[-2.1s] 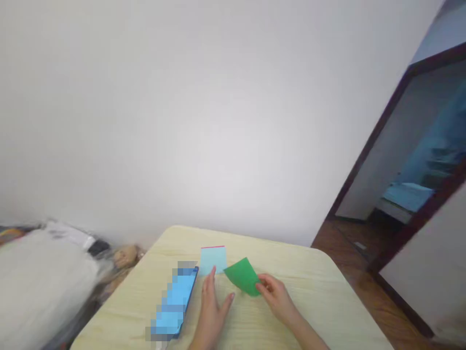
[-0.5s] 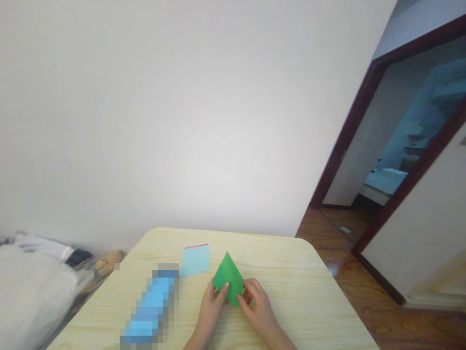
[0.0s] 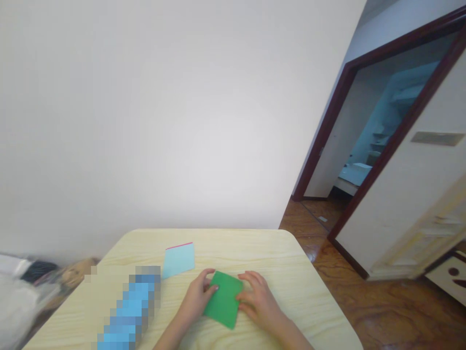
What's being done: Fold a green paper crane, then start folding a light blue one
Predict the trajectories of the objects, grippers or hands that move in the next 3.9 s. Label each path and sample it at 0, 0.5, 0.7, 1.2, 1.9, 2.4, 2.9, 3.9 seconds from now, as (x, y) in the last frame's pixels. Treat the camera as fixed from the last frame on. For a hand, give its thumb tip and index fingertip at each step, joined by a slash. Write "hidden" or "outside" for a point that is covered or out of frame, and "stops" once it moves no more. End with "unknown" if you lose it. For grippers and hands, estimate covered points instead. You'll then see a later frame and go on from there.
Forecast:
green origami paper: (224, 298) (223, 289) (223, 289) (226, 294) (232, 296) (235, 298) (235, 301) (231, 301)
left hand: (218, 285)/(217, 272) (219, 280)/(222, 285) (223, 291)/(222, 287) (221, 293)/(220, 286) (214, 296)/(210, 284) (213, 292)/(212, 287) (213, 293)/(210, 292) (208, 293)/(208, 281)
right hand: (243, 306)/(237, 302) (236, 286)/(234, 290) (237, 286)/(235, 292) (232, 283)/(231, 286) (244, 283)/(242, 290) (247, 286)/(243, 289) (248, 289)/(244, 291) (244, 289)/(240, 294)

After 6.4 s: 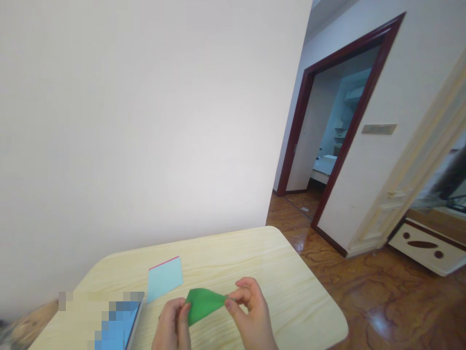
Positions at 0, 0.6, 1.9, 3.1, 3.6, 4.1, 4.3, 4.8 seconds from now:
green origami paper: (203, 303) (205, 301) (219, 307) (223, 307) (222, 308) (219, 308) (218, 307) (210, 300)
left hand: (188, 305)/(189, 306) (190, 302)/(190, 303) outside/(227, 324) outside/(226, 322) outside/(223, 320) outside/(209, 326) outside/(208, 325) outside/(205, 326)
right hand: (227, 300)/(237, 286) (235, 287)/(239, 279) (232, 299)/(229, 302) (237, 309)/(237, 287) (252, 309)/(243, 294) (234, 327)/(223, 315) (232, 324)/(222, 311) (227, 306)/(217, 296)

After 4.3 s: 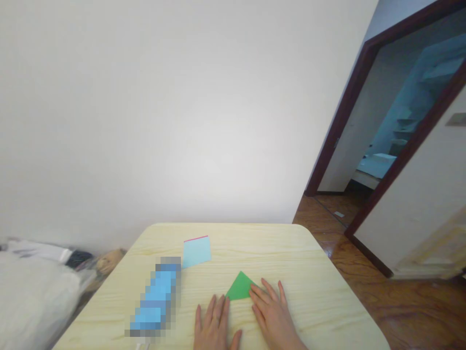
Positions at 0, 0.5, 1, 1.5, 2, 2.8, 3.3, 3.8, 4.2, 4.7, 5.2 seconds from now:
green origami paper: (240, 287) (233, 279) (233, 276) (234, 268) (242, 270) (236, 280) (238, 279) (246, 275) (248, 278) (250, 280) (250, 281)
left hand: (231, 328)/(231, 299) (230, 325)/(228, 300) (219, 305)/(222, 286) (217, 280)/(222, 271) (235, 270)/(233, 278) (234, 265)/(233, 270) (238, 276)/(233, 264) (239, 285)/(235, 273) (237, 286)/(232, 274) (239, 289)/(237, 280) (237, 286)/(238, 286)
right hand: (253, 305)/(244, 291) (249, 289)/(240, 278) (246, 281)/(238, 272) (238, 276)/(236, 278) (249, 263)/(245, 267) (249, 280)/(240, 278) (252, 290)/(239, 288) (251, 270)/(249, 275) (254, 278)/(251, 278) (254, 280)/(253, 284) (255, 280)/(254, 283)

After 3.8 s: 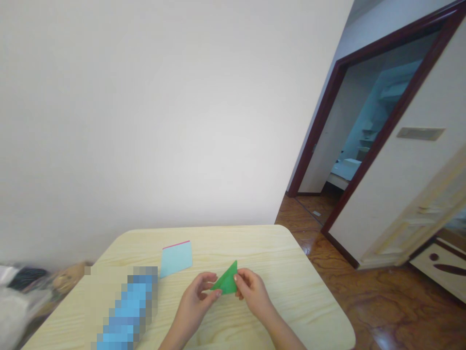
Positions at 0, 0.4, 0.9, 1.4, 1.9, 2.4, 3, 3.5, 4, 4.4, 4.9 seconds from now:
green origami paper: (228, 280) (230, 283) (232, 285) (232, 286) (232, 286) (230, 290) (226, 288) (222, 291) (223, 293) (223, 291) (221, 289)
left hand: (221, 291)/(217, 279) (219, 292)/(213, 280) (220, 296)/(219, 286) (219, 292)/(220, 293) (221, 291)/(218, 296) (220, 291)/(217, 297) (215, 285)/(212, 295) (208, 283)/(210, 289) (213, 291)/(222, 294) (221, 297)/(222, 292) (223, 311)/(229, 300)
right hand: (233, 275)/(231, 280) (235, 283)/(233, 282) (236, 284)/(236, 288) (237, 285)/(236, 288) (235, 284)/(236, 289) (239, 279)/(240, 283) (236, 277)/(236, 280) (234, 283)/(232, 286) stops

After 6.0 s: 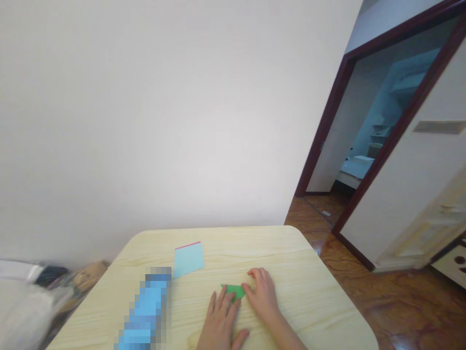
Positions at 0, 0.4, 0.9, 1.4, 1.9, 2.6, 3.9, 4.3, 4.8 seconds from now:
left hand: (244, 334)/(243, 302) (240, 343)/(241, 299) (240, 343)/(241, 299) (236, 328)/(237, 297) (226, 302)/(228, 287) (227, 299)/(228, 300) (224, 307)/(231, 295) (220, 317)/(227, 298) (229, 315)/(239, 292)
right hand: (249, 283)/(248, 277) (249, 283)/(248, 278) (251, 282)/(250, 273) (251, 289)/(247, 281) (241, 307)/(242, 295) (244, 298)/(240, 292) (237, 310)/(236, 301) (234, 311)/(238, 308) (239, 313)/(238, 308)

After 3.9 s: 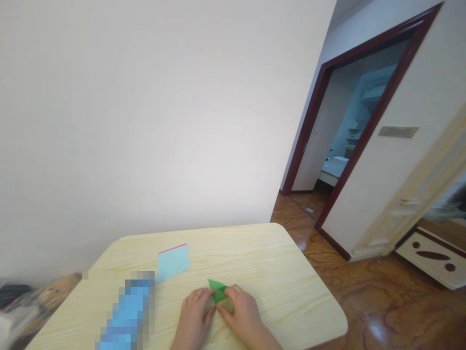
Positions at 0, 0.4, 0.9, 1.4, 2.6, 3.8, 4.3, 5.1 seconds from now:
green origami paper: (218, 291) (222, 289) (225, 289) (228, 303) (229, 304) (213, 279) (210, 277) (215, 280)
left hand: (211, 307)/(217, 294) (206, 318)/(214, 298) (216, 315)/(226, 291) (218, 318)/(229, 298) (218, 310)/(222, 297) (212, 279)/(214, 276) (212, 286)/(213, 278) (214, 287)/(213, 284)
right hand: (223, 309)/(223, 300) (220, 310)/(225, 306) (225, 311)/(224, 306) (248, 306)/(241, 294) (229, 287)/(226, 292) (219, 312)/(221, 289) (220, 298)/(218, 292) (216, 300)/(216, 295)

